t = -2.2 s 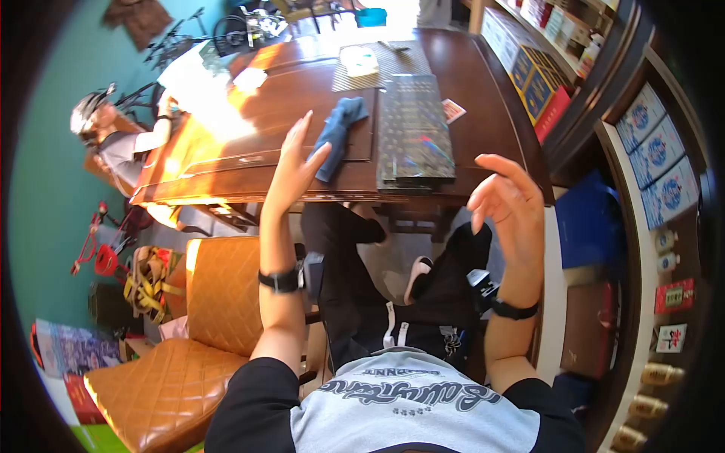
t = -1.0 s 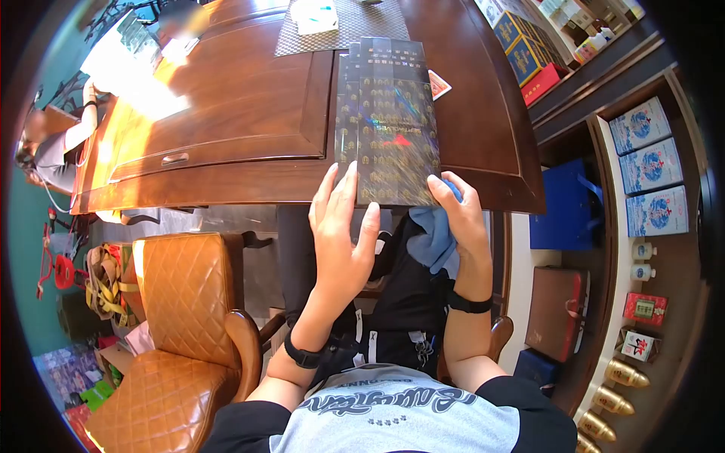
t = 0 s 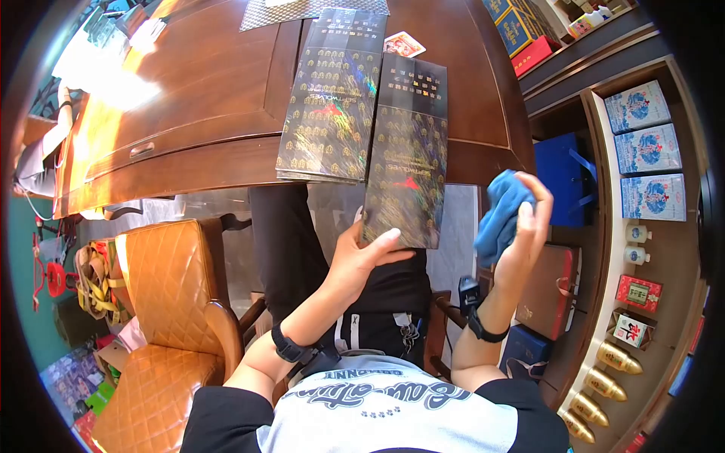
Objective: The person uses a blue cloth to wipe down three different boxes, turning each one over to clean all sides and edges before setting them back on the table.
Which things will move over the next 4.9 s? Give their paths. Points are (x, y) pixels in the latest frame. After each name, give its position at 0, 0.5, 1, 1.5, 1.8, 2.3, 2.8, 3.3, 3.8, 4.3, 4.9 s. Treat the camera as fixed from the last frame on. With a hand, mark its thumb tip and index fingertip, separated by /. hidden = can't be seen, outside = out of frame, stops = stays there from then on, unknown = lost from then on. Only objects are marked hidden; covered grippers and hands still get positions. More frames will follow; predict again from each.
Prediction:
blue cloth: (500, 215) (462, 120) (436, 167) (356, 267) (295, 332) (307, 278) (254, 280) (269, 261) (275, 274) (280, 227) (323, 242)
black holographic carton: (408, 156) (409, 177) (401, 192) (264, 302) (266, 318) (251, 256) (250, 270) (272, 280) (280, 278) (282, 278) (286, 281)
left hand: (394, 230)/(395, 213) (369, 226)/(366, 203) (361, 239)/(350, 213) (222, 276)/(241, 246) (203, 269)/(215, 262) (243, 275)/(258, 233) (264, 291)/(268, 256) (281, 301)/(283, 268) (286, 296)/(287, 265) (292, 299)/(291, 264) (293, 305)/(283, 267)
right hand: (526, 202)/(515, 177) (443, 124)/(447, 99) (439, 177)/(445, 152) (409, 239)/(422, 212) (379, 323)/(357, 299) (310, 278)/(307, 259) (302, 263)/(292, 239) (282, 276)/(264, 261) (289, 290)/(270, 275) (289, 231)/(273, 217) (259, 287)/(238, 276)

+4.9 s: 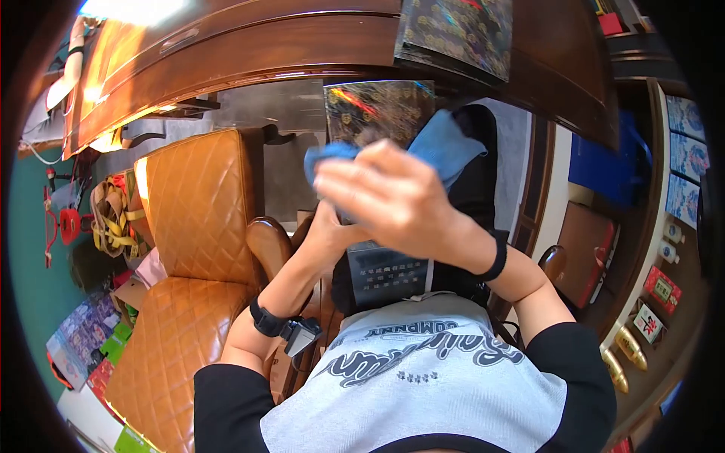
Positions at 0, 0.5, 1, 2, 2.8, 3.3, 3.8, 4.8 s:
blue cloth: (436, 147) (397, 140) (418, 108) (400, 114) (375, 134) (378, 135) (391, 129) (379, 162)
black holographic carton: (383, 193) (380, 193) (379, 192) (376, 191) (375, 207) (371, 203) (362, 200) (352, 194)
left hand: (383, 225)/(368, 177) (382, 220)/(373, 173) (382, 219)/(375, 171) (375, 214)/(370, 170) (329, 175)/(370, 169) (328, 174)/(364, 169) (309, 171)/(353, 160) (299, 166)/(343, 153)
right hand: (350, 197)/(325, 179) (407, 166)/(395, 149) (418, 124)/(409, 100) (410, 132)/(396, 113) (393, 158)/(376, 142) (391, 157)/(376, 145) (396, 163)/(382, 148) (380, 195)/(367, 183)

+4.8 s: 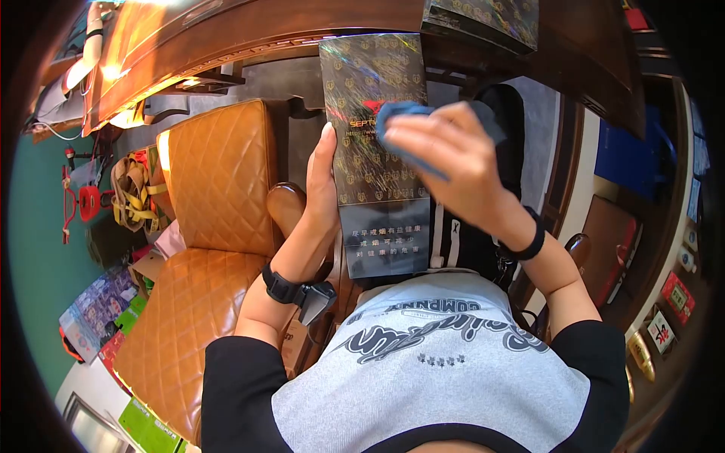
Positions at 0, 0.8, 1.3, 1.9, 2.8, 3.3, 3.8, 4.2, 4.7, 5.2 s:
blue cloth: (408, 122) (377, 154) (373, 94) (349, 54) (404, 55) (384, 61) (357, 89) (413, 73) (461, 159) (428, 153)
black holographic carton: (378, 159) (374, 139) (375, 141) (378, 148) (376, 138) (371, 137) (373, 138) (368, 134) (360, 126) (325, 75)
left hand: (325, 127)/(371, 118) (320, 129)/(358, 118) (323, 131)/(358, 121) (384, 165)/(367, 120) (375, 156)/(369, 114) (313, 119)/(371, 106) (299, 117)/(362, 107) (322, 113)/(362, 102) (317, 113)/(349, 101) (257, 99)/(238, 70)
right hand: (408, 157)/(394, 143) (393, 184)/(375, 174) (389, 130)/(369, 115) (373, 93)/(343, 68) (417, 84)/(395, 61) (402, 96)/(375, 78) (369, 131)/(344, 116) (428, 102)/(404, 80) (438, 130)/(435, 118) (366, 136)/(353, 117)

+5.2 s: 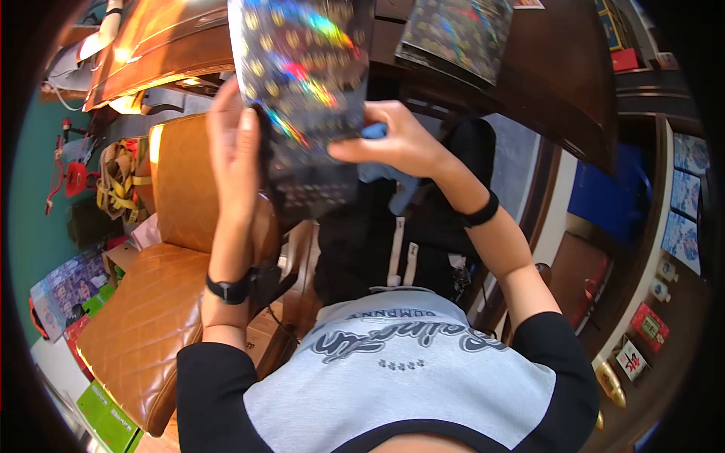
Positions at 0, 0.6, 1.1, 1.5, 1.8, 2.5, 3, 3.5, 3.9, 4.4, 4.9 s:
blue cloth: (385, 172) (393, 118) (380, 74) (352, 56) (374, 99) (409, 196) (459, 162) (390, 144) (319, 157) (348, 174) (332, 92)
black holographic carton: (306, 96) (307, 34) (318, 27) (312, 18) (292, 23) (323, 133) (328, 144) (328, 139) (327, 133) stops
left hand: (247, 109)/(236, 81) (434, 199)/(432, 169) (455, 212)/(444, 186) (455, 206)/(445, 185) (424, 198)/(431, 162) (261, 140)/(325, 123) (269, 142)/(321, 119) (272, 141)/(327, 121) (271, 149)/(322, 130) (277, 135)/(331, 120) (277, 138)/(334, 129)
right hand: (332, 152)/(325, 136) (351, 28)/(342, 21) (340, 25)/(347, 11) (300, 67)/(329, 38) (313, 32)/(321, 15) (357, 167)/(369, 158) (345, 165)/(387, 172) (360, 142)/(391, 139) (329, 191)/(303, 186) (346, 209)/(324, 207) (270, 139)/(251, 120)

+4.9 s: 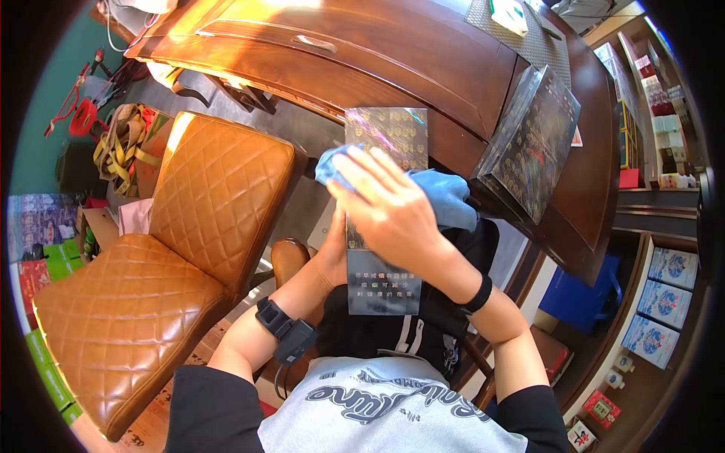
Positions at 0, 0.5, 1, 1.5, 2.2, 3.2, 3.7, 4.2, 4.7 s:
blue cloth: (425, 193) (367, 178) (376, 213) (366, 213) (386, 253) (363, 211) (387, 193) (402, 219) (387, 243)
black holographic carton: (385, 210) (384, 208) (382, 198) (376, 197) (381, 201) (375, 197) (378, 202) (379, 202) (386, 202)
left hand: (336, 198)/(386, 207) (338, 193)/(390, 192) (331, 191)/(381, 192) (326, 188)/(380, 184) (334, 183)/(389, 184) (327, 187)/(376, 182) (334, 181)/(385, 176) (335, 181)/(387, 180) (337, 185)/(392, 189)
right hand: (351, 209)/(338, 183) (369, 204)/(349, 184) (379, 249)/(361, 237) (377, 243)/(360, 235) (381, 290)/(364, 283) (383, 237)/(365, 230) (414, 217)/(394, 209) (424, 238)/(410, 232) (405, 269)/(393, 258)

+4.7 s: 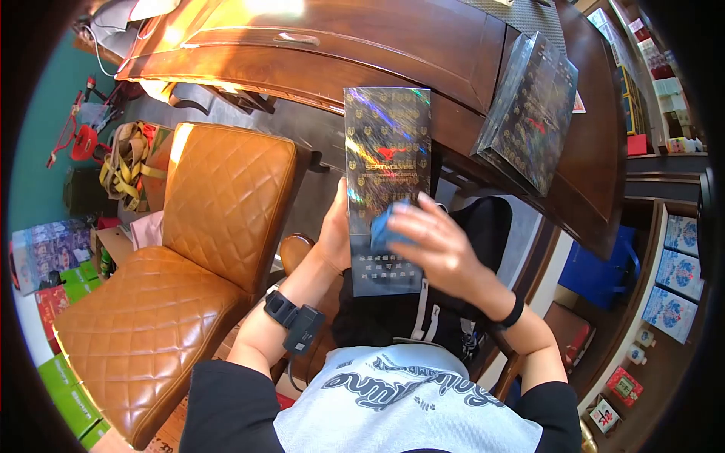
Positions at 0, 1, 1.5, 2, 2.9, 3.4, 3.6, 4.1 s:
blue cloth: (391, 229) (387, 94) (377, 270) (373, 63) (353, 81) (383, 281) (370, 293) (384, 279)
black holographic carton: (387, 188) (381, 193) (382, 181) (376, 212) (369, 217) (388, 196) (382, 200) (369, 177)
left hand: (336, 176)/(392, 173) (339, 198)/(386, 190) (342, 184)/(385, 185) (349, 191)/(379, 189) (357, 195)/(381, 188) (359, 188)/(380, 181) (359, 188)/(381, 175) (375, 195)/(402, 170)
right hand: (412, 253)/(398, 244) (396, 123)/(385, 97) (363, 310)/(337, 293) (386, 92)/(362, 70) (357, 103)/(344, 78) (319, 329)/(300, 300) (316, 337)/(300, 319) (319, 327)/(301, 314)

